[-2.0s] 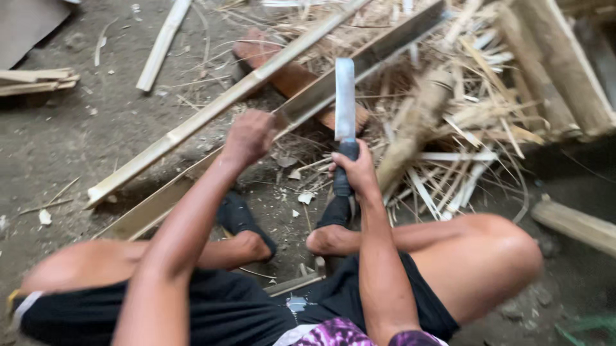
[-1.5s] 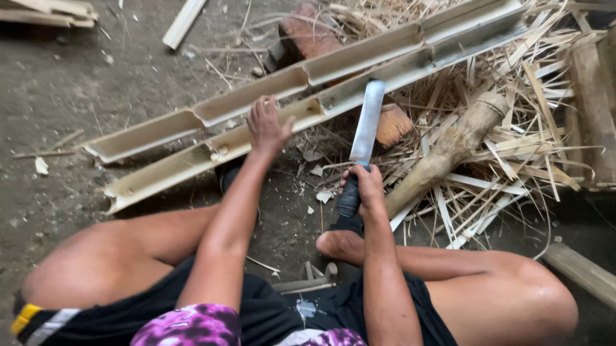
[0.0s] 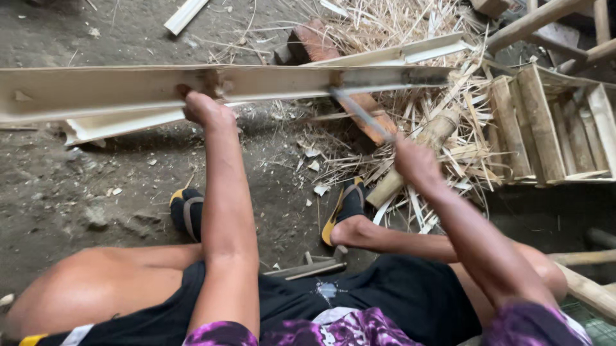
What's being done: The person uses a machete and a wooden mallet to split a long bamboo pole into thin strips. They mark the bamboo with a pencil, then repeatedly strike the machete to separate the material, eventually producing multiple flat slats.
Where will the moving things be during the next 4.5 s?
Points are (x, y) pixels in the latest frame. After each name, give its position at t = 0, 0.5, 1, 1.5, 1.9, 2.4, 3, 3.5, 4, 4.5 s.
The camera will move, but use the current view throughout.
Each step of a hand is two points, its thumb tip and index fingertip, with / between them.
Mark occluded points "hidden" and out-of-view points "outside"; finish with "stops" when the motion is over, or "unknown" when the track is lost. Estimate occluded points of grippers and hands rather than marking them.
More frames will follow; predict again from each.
machete with black handle: (371, 120) (320, 158) (343, 144) (425, 124) (363, 170) (348, 148) (362, 159) (377, 155) (427, 136) (376, 126)
bamboo half with dark-stained end: (226, 84) (223, 91) (237, 80) (236, 77) (239, 77) (237, 88) (266, 112) (284, 116) (286, 80) hidden
left hand: (199, 86)/(197, 87) (192, 91)/(192, 91) (211, 77)/(211, 60) (213, 64)/(213, 57) (219, 71)/(218, 56) (202, 82)/(209, 75) (246, 119)/(244, 104) (261, 147)/(262, 121) (265, 108)/(255, 86) unknown
right hand: (388, 150)/(392, 149) (377, 177)/(380, 171) (394, 176)/(399, 172) (445, 142)/(446, 136) (425, 144)/(431, 145) (396, 156)/(401, 156) (352, 185)/(359, 182) (357, 176)/(364, 177) (389, 161)/(392, 160) (352, 152)/(356, 153)

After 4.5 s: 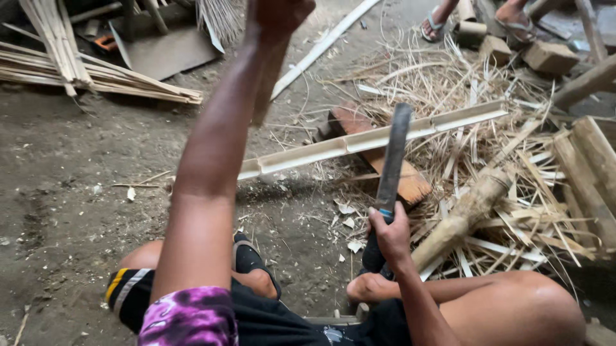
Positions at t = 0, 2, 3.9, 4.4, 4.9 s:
machete with black handle: (389, 183) (291, 131) (358, 186) (402, 196) (412, 189)
right hand: (369, 207)/(376, 208) (310, 167)/(316, 160) (360, 218)/(369, 214) (397, 226)/(409, 218) (399, 224)/(409, 218)

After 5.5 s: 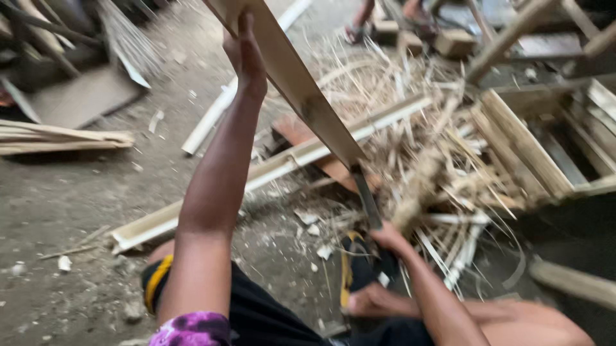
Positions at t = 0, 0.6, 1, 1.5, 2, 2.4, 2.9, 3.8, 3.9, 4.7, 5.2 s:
machete with black handle: (371, 207) (381, 195) (396, 210) (402, 206) (419, 178) (366, 169) stops
bamboo half with dark-stained end: (279, 62) (309, 91) (318, 101) (322, 110) (255, 147) (183, 272) (122, 314) (143, 286) (139, 282) (51, 318) (51, 318)
thin bamboo strip: hidden hidden hidden hidden hidden hidden hidden hidden hidden (158, 303) (160, 276)
left hand: (242, 12)/(236, 10) (298, 47)/(303, 48) (313, 53)/(315, 48) (312, 60)/(313, 68) (267, 81)/(260, 90) (201, 247)/(203, 241) (141, 297)/(134, 290) (220, 264)/(224, 261) (222, 266)/(225, 262) (223, 266)/(223, 261) (189, 249)/(191, 255)
right hand: (370, 231)/(372, 222) (394, 223)/(400, 215) (422, 229)/(423, 217) (416, 230)/(414, 215) (408, 196)/(423, 183) (382, 177)/(377, 142) (296, 226)/(277, 218) (308, 215)/(301, 214) (311, 211)/(299, 211) (294, 199)/(291, 199) (269, 163)/(272, 168)

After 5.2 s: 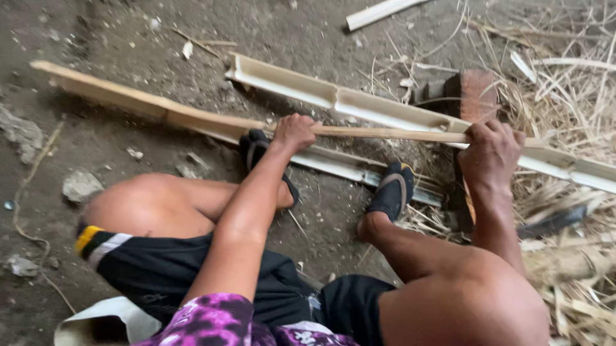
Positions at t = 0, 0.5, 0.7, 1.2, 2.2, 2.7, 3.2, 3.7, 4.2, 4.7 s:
bamboo half with dark-stained end: (236, 135) (236, 135) (236, 135) (236, 135) (229, 121) (257, 127) (236, 128) (236, 128) (236, 128) (232, 133)
thin bamboo strip: (279, 128) (309, 110) (314, 102) (258, 128) (262, 33) (249, 48) stops
thin bamboo strip: hidden hidden hidden hidden hidden hidden (296, 112) (328, 70) (284, 66) (300, 45)
left hand: (311, 125)/(306, 131) (317, 104)/(307, 119) (315, 97)/(307, 104) (286, 129)/(281, 144) (318, 153)/(321, 143) (320, 154)/(325, 154) (318, 153)/(320, 148) (318, 58)/(311, 76) (262, 71)/(268, 49) (314, 156)/(315, 156)
right hand: (467, 131)/(464, 137) (490, 142)/(482, 154) (506, 155)/(498, 155) (412, 170)/(411, 173) (371, 97)/(372, 79) (421, 185)/(416, 184) (440, 162)/(431, 158) (527, 115)/(519, 118) (377, 134)/(378, 134) (409, 182)/(403, 166)

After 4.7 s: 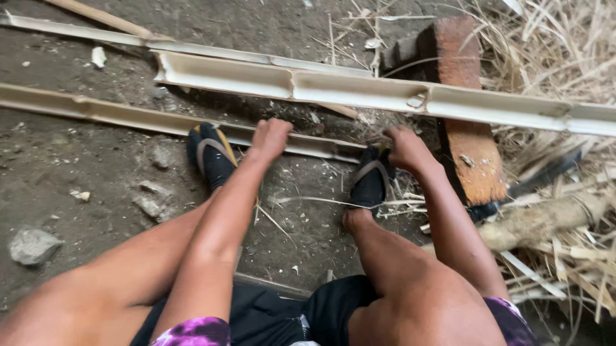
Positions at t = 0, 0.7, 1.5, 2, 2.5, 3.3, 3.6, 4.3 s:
bamboo half with dark-stained end: (183, 125) (199, 116) (181, 128) (163, 138) (163, 138) (199, 129) (249, 128) (294, 124)
pale bamboo half: (409, 95) (409, 95) (409, 95) (409, 95) (409, 95) (394, 96) (426, 113) (426, 113)
thin bamboo strip: hidden hidden hidden (169, 112) outside outside stops
left hand: (283, 135)/(284, 135) (264, 110)/(270, 106) (259, 127)/(262, 124) (235, 80)/(230, 86) outside (272, 138)/(273, 137) (307, 137)/(306, 139) (434, 100)/(417, 101)
right hand: (391, 151)/(384, 133) (404, 122)/(397, 119) (397, 132)/(395, 128) (452, 32)/(442, 38) (396, 55)/(393, 47) (402, 97)/(402, 110) (408, 131)/(396, 135) (470, 135)/(458, 128)

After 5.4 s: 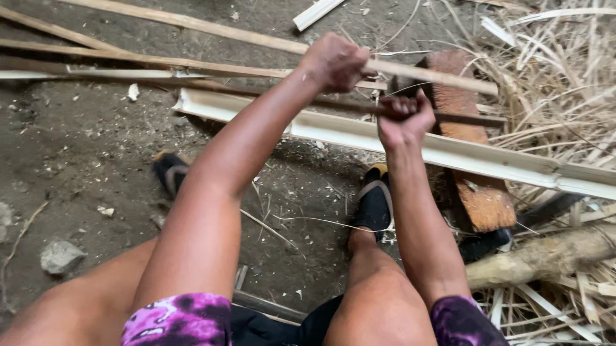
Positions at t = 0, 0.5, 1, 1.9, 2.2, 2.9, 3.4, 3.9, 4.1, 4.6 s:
machete with black handle: (525, 221) (525, 221) (562, 221) outside outside (526, 252) (515, 242) (543, 243) (516, 242) (599, 297)
bamboo half with dark-stained end: (250, 91) (259, 57) hidden hidden hidden hidden hidden hidden hidden hidden
pale bamboo half: (419, 147) (422, 139) (428, 144) (388, 120) (361, 132) (353, 128) (349, 122) (365, 114) (356, 115) (360, 139)
thin bamboo strip: (279, 43) (248, 64) hidden hidden hidden hidden hidden hidden hidden hidden
left hand: (360, 64)/(342, 65) (316, 116)/(315, 102) (494, 244)/(508, 224) (325, 109)/(331, 100) (327, 111)/(330, 99) (288, 114)/(302, 105) (290, 107)/(301, 109) (297, 99)/(308, 103) (291, 97)/(300, 90) (283, 105)/(303, 98)
right hand: (423, 90)/(418, 105) (456, 174)/(454, 169) (481, 230)/(509, 238) outside outside (571, 281)/(568, 261) (556, 279)/(561, 263) (532, 290)/(542, 290) (525, 291)/(539, 290) outside

